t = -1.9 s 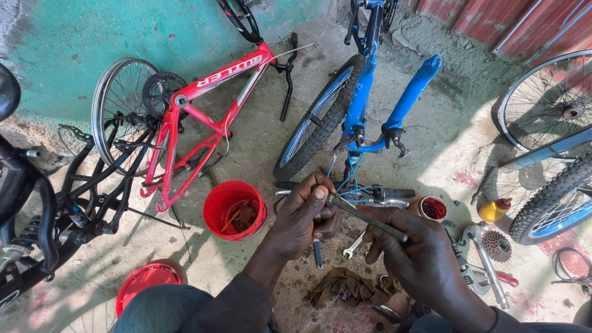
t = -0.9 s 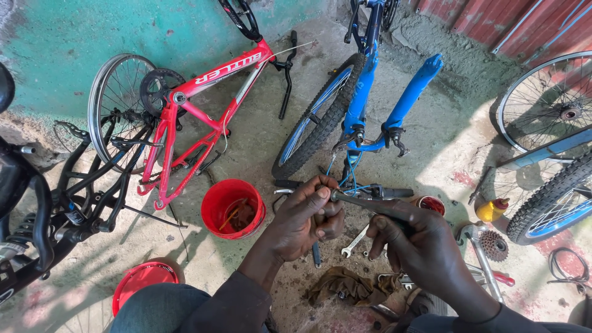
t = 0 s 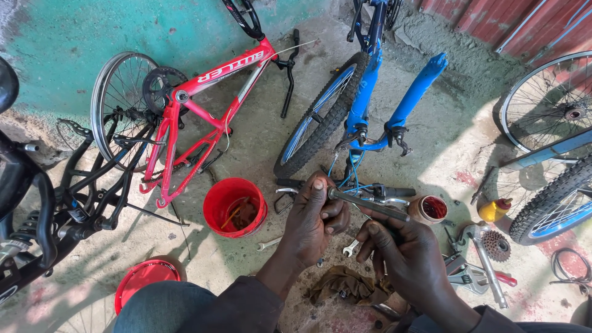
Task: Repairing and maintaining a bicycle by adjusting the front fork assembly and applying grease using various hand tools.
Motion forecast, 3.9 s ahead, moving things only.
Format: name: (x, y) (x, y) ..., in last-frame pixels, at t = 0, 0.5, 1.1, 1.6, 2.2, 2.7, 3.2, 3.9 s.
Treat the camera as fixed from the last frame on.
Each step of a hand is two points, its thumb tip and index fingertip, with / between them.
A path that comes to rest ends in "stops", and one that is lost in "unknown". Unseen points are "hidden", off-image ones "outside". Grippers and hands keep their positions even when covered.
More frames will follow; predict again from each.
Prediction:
dark metal axle rod: (363, 204) (364, 207) (358, 220) (360, 215) (364, 211) (364, 210) (370, 197) (377, 202)
thin screwdriver: hidden hidden hidden (352, 205) (361, 205) (372, 206) (407, 182) (428, 179)
left hand: (317, 182)/(327, 193) (322, 183)/(321, 208) (328, 184)/(325, 205) (324, 181)/(333, 194) (324, 183)/(331, 196) (323, 183)/(333, 186) (337, 191)/(343, 187) (348, 202)/(358, 195)
right hand: (372, 230)/(361, 214) (377, 227)/(365, 217) (373, 232)/(360, 212) (374, 232)/(359, 210) (381, 220)/(366, 205) (387, 216)/(371, 200) (418, 191)/(412, 177) (411, 195)/(408, 181)

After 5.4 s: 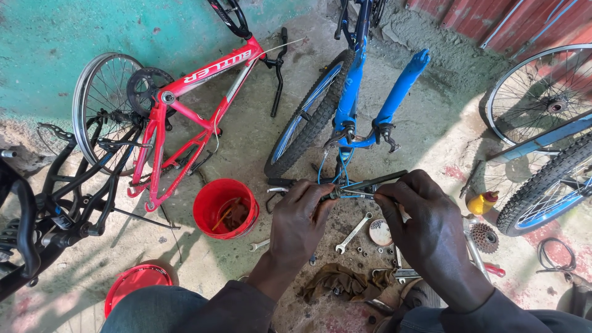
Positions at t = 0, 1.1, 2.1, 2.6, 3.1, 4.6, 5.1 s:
left hand: (334, 201)/(331, 189) (335, 200)/(334, 187) (333, 197)/(332, 185) (321, 188)/(330, 203) (329, 202)/(329, 190) (329, 193)/(334, 189) (327, 192)/(335, 194)

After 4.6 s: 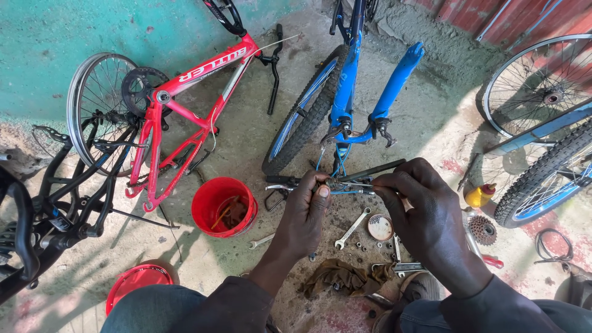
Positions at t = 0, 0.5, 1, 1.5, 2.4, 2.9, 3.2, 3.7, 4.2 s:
dark metal axle rod: (361, 174) (361, 173) (358, 173) (354, 181) (357, 179) (350, 162) (355, 171) stops
left hand: (326, 189)/(331, 184) (324, 188)/(332, 189) (319, 185)/(327, 197) (314, 180)/(321, 211) (325, 189)/(331, 202) (319, 184)/(329, 188) (324, 191)/(326, 184) stops

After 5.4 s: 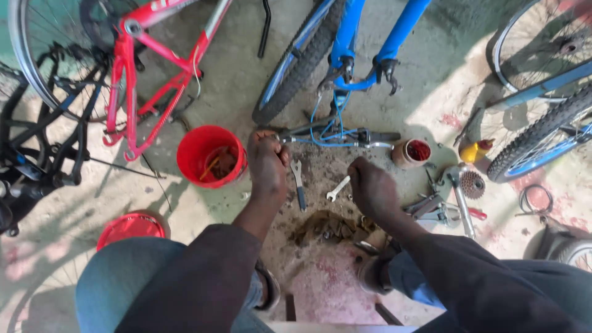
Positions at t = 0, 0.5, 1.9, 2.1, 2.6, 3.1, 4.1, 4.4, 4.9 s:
dark metal axle rod: (305, 131) (293, 187) (303, 219) (295, 180) (308, 134) (306, 131) (360, 86) (355, 85) (385, 66)
thin screwdriver: hidden (340, 235) (333, 181) (341, 184) (297, 189) (345, 169) (413, 110) (407, 101) (418, 100)
dirty brown rag: (328, 228) (321, 221) (299, 188) (299, 188) (286, 178) (256, 240) (428, 8) outside (482, 19)
left hand: (275, 146)/(271, 144) (269, 152)/(277, 158) (301, 162)/(308, 180) (271, 148)/(275, 156) (281, 147)/(284, 135) (281, 150)/(297, 151) (334, 123)/(342, 114) (331, 116)/(344, 115) (356, 111)/(370, 113)
right hand: (353, 170)/(354, 174) (335, 216)/(345, 215) (337, 189)/(336, 195) (336, 193)/(336, 195) (294, 196)/(295, 195) (332, 185)/(325, 182) (387, 116)/(377, 117) (374, 113)/(368, 109) (383, 114)/(375, 114)

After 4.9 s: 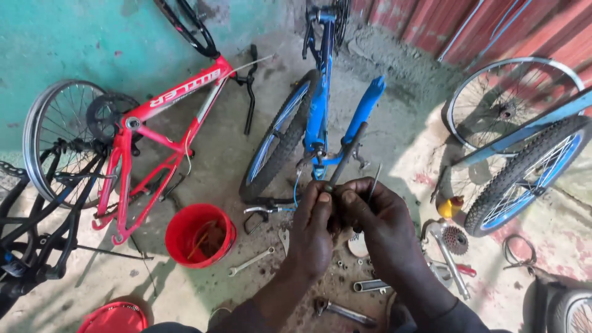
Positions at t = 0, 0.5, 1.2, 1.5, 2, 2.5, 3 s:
dark metal axle rod: (344, 161) (331, 120) (197, 122) (158, 128) (254, 134) (335, 176) (322, 175)
thin screwdriver: (374, 187) (387, 178) (344, 230) (345, 219) (354, 211) (364, 202) (376, 193)
dirty brown rag: (339, 220) (392, 249) (274, 242) (236, 243) (284, 285) (377, 252) (334, 248)
left hand: (326, 197)/(338, 197) (322, 150)/(342, 159) (200, 153)/(222, 154) (166, 158)/(188, 157) (251, 169)/(263, 159) (310, 190)/(331, 186) (305, 189)/(324, 189)
right hand: (347, 199)/(341, 199) (354, 194)/(350, 192) (334, 272)/(334, 262) (325, 251)/(314, 240) (345, 216)/(347, 216) (338, 193)/(336, 189) (325, 198)/(326, 196)

